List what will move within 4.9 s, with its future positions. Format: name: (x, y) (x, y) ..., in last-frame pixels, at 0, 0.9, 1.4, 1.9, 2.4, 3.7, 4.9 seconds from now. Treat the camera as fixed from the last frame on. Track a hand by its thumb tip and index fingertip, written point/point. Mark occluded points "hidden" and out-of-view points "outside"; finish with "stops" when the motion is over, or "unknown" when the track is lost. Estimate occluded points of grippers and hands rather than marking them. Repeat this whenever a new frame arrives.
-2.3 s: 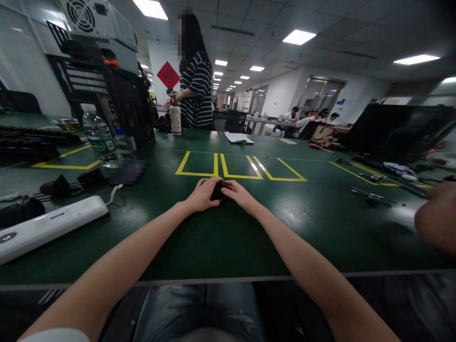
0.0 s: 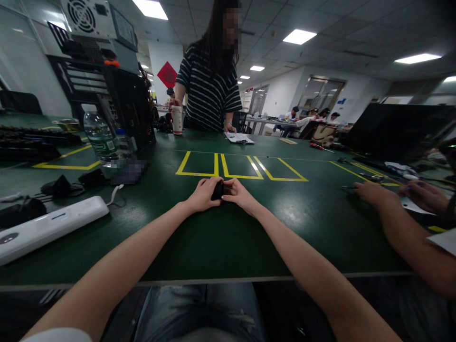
black computer mouse: (218, 191) (218, 190) (218, 189) (216, 186) (220, 185) (49, 263) (219, 187)
black mouse cover: hidden hidden (226, 187) (232, 194) (237, 191) hidden hidden
right hand: (224, 198)/(226, 185) (225, 191)/(225, 185) (226, 191)/(224, 181) (225, 201)/(233, 185) (233, 197)/(235, 189) (40, 270)/(70, 240) (225, 192)/(224, 184)

